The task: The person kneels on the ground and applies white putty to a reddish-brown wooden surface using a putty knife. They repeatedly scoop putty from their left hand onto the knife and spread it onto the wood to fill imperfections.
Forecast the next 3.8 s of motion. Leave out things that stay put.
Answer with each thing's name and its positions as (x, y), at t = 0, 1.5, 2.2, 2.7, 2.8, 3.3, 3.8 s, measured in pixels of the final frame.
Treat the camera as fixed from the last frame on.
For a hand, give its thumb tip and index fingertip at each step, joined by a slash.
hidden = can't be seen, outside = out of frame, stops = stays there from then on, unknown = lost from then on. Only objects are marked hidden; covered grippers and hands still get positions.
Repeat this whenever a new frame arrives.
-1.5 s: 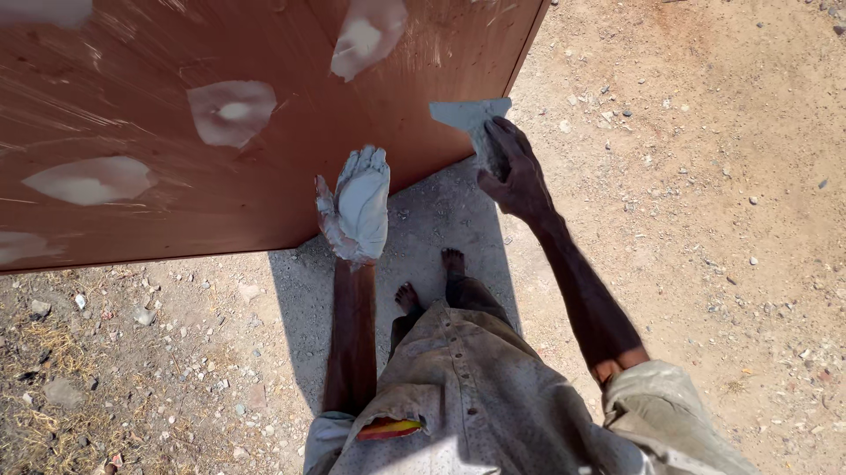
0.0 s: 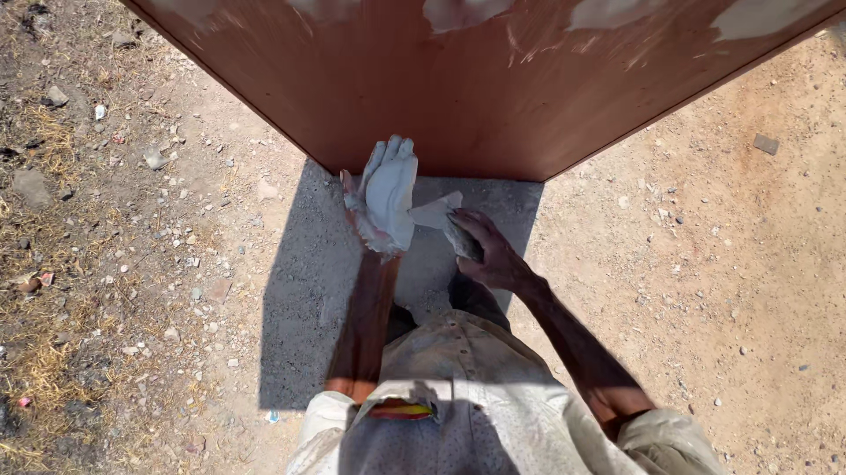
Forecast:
wide putty knife: (447, 222) (407, 128) (380, 177) (383, 213) (373, 217) (386, 211) (315, 111)
lump of white putty: (389, 194) (398, 119) (322, 192) (331, 211) (342, 204) (378, 197) (356, 225)
left hand: (343, 173)/(386, 141) (324, 122)/(358, 123) (290, 180)/(311, 160) (303, 198)/(330, 178) (324, 186)/(347, 169) (325, 201)/(346, 191) (340, 209)/(358, 200)
right hand: (457, 261)/(454, 212) (412, 164)/(406, 130) (384, 200)/(386, 177) (392, 225)/(384, 213) (382, 238)/(379, 215) (398, 224)/(386, 212) (347, 119)/(323, 112)

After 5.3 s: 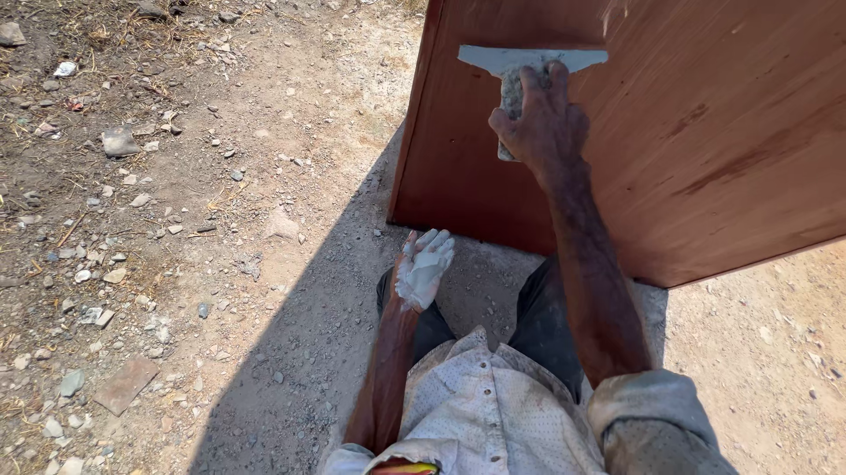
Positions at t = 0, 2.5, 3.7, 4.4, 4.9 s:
wide putty knife: (526, 77) hidden (547, 273) (818, 140) (789, 158)
lump of white putty: (422, 273) (454, 288) (542, 233) (438, 282) (449, 293)
left hand: (408, 237)/(434, 231) (446, 247)/(472, 247) (527, 178)/(562, 196) (438, 245)/(458, 249) (448, 255)/(473, 260)

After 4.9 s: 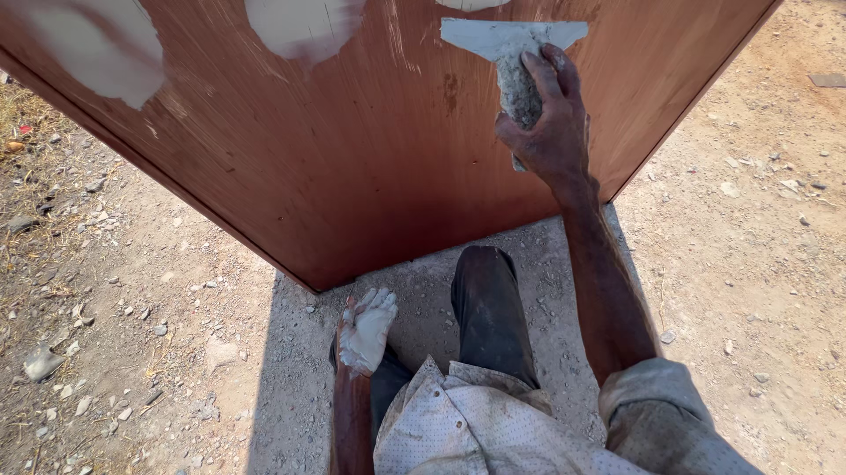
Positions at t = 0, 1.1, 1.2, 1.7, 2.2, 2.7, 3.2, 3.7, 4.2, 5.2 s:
wide putty knife: (517, 61) (513, 119) (520, 202) (431, 271) (471, 264) (648, 0) (590, 27) outside (641, 5) (528, 221)
lump of white putty: (369, 332) (384, 269) (402, 258) (381, 250) (387, 229) (354, 329) (359, 341) (373, 328) (382, 343) (451, 186)
left hand: (345, 302)/(375, 287) (357, 235)/(384, 214) (366, 219)/(412, 199) (327, 238)/(366, 198) (343, 191)/(404, 180) (334, 295)/(365, 284) (345, 307)/(372, 301) (360, 291)/(387, 283) (372, 309)/(398, 299) (401, 155)/(456, 128)
right hand: (504, 117)/(529, 53) (525, 167)/(524, 118) (558, 217)/(512, 192) (454, 313)/(439, 263) (497, 287)/(478, 248) outside/(642, 6) (566, 73)/(608, 21) outside (608, 50)/outside (528, 266)/(534, 212)

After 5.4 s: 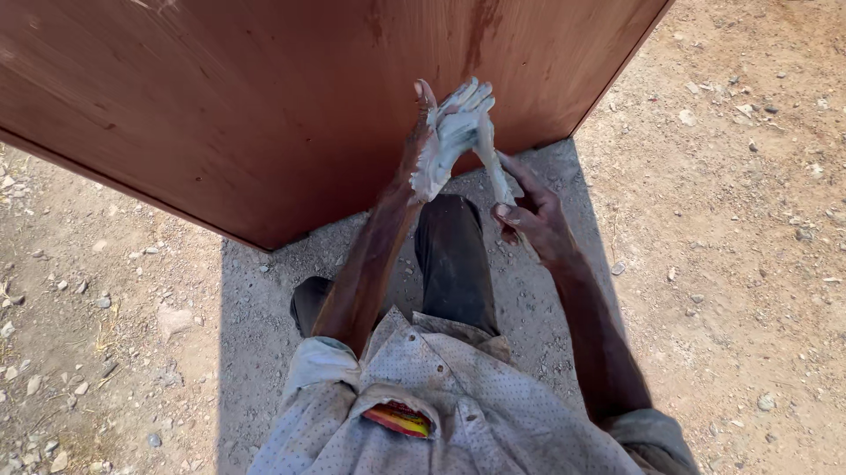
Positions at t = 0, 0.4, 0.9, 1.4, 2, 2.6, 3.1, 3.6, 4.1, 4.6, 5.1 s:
wide putty knife: (493, 165) (618, 79) (639, 20) outside (487, 155) (568, 158) (567, 137) (566, 114) (564, 90) (389, 201) (403, 207)
lump of white putty: (452, 139) (363, 209) (331, 330) (373, 221) (469, 122) (484, 159) (371, 233) (349, 301) (386, 175) (354, 174) (361, 195)
left hand: (399, 83)/(467, 76) (340, 167)/(379, 161) (304, 292)/(341, 281) (350, 178)/(376, 166) (433, 101)/(467, 76) (447, 106)/(510, 94) (334, 197)/(383, 180) (322, 240)/(359, 233) (351, 133)/(396, 122) (305, 162)/(339, 129) (310, 150)/(382, 144)
right hand: (497, 219)/(501, 167) (647, 101)/(617, 90) outside outside (498, 206)/(510, 140) (597, 184)/(564, 148) outside outside (592, 116)/(560, 92) (414, 245)/(401, 191) (424, 213)/(402, 192)

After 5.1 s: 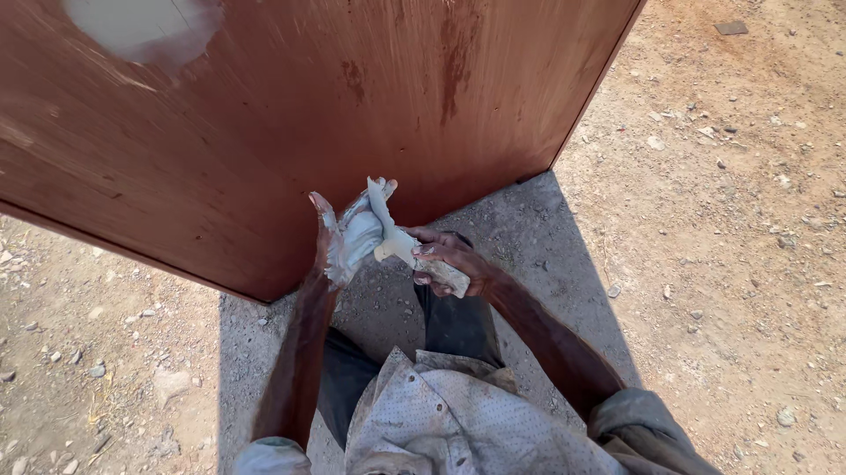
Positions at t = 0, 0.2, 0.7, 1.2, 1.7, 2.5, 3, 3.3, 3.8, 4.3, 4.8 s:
wide putty knife: (402, 244) (400, 287) (362, 350) (285, 336) (305, 333) (210, 224) (219, 205) (254, 207) (228, 205) (278, 224) (288, 278)
lump of white putty: (361, 235) (368, 272) (334, 334) (299, 315) (210, 374) (254, 326) (248, 338) (231, 350) (223, 347) (229, 345) (288, 277)
left hand: (311, 196)/(379, 184) (325, 224)/(382, 192) (198, 314)/(264, 264) (237, 340)/(270, 286) (150, 403)/(171, 339) (201, 325)/(228, 296) (196, 336)/(223, 304) (183, 347)/(209, 314) (171, 344)/(200, 309) (177, 344)/(204, 312) (241, 284)/(267, 248)
right hand: (423, 250)/(400, 229) (426, 260)/(386, 289) (390, 313)/(350, 355) (336, 359)/(287, 330) (339, 353)/(313, 320) (252, 225)/(200, 216) (261, 216)/(213, 207) (277, 245)/(256, 209) (230, 215)/(214, 182) (290, 258)/(284, 221) (324, 303)/(289, 270)

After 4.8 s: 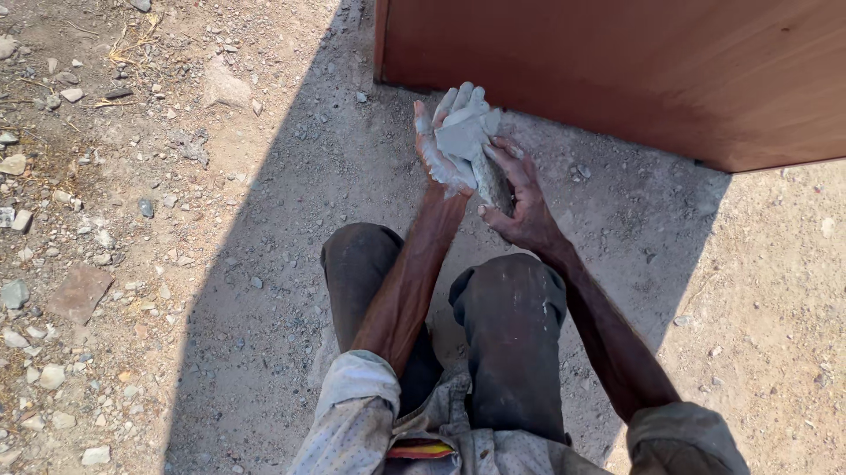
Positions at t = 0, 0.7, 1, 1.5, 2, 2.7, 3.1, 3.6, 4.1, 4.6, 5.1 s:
wide putty knife: (478, 152) (540, 184) (519, 44) (516, 5) (495, 31) (473, 25) (494, 159) (546, 197) (657, 36) (630, 54) (660, 33)
lump of white putty: (459, 140) (464, 124) (417, 132) (413, 133) (404, 130) (378, 132) (472, 131) (519, 130) (484, 131) stops
left hand: (414, 106)/(455, 85) (397, 89)/(464, 62) (378, 102)/(391, 77) (372, 96)/(388, 70) (363, 97)/(380, 67) (338, 101)/(350, 73) (419, 99)/(458, 75) (457, 76)/(544, 70) (461, 90)/(480, 76) (462, 88)/(481, 70) (465, 80)/(487, 66)
right hand: (490, 208)/(491, 147) (553, 214)/(537, 168) (541, 79)/(540, 15) (530, 43)/outside (474, 95)/(502, 32) (445, 75)/(479, 19) (497, 211)/(507, 154) (573, 244)/(563, 197) (679, 46)/(667, 14) (587, 112)/(631, 61) (639, 31)/outside

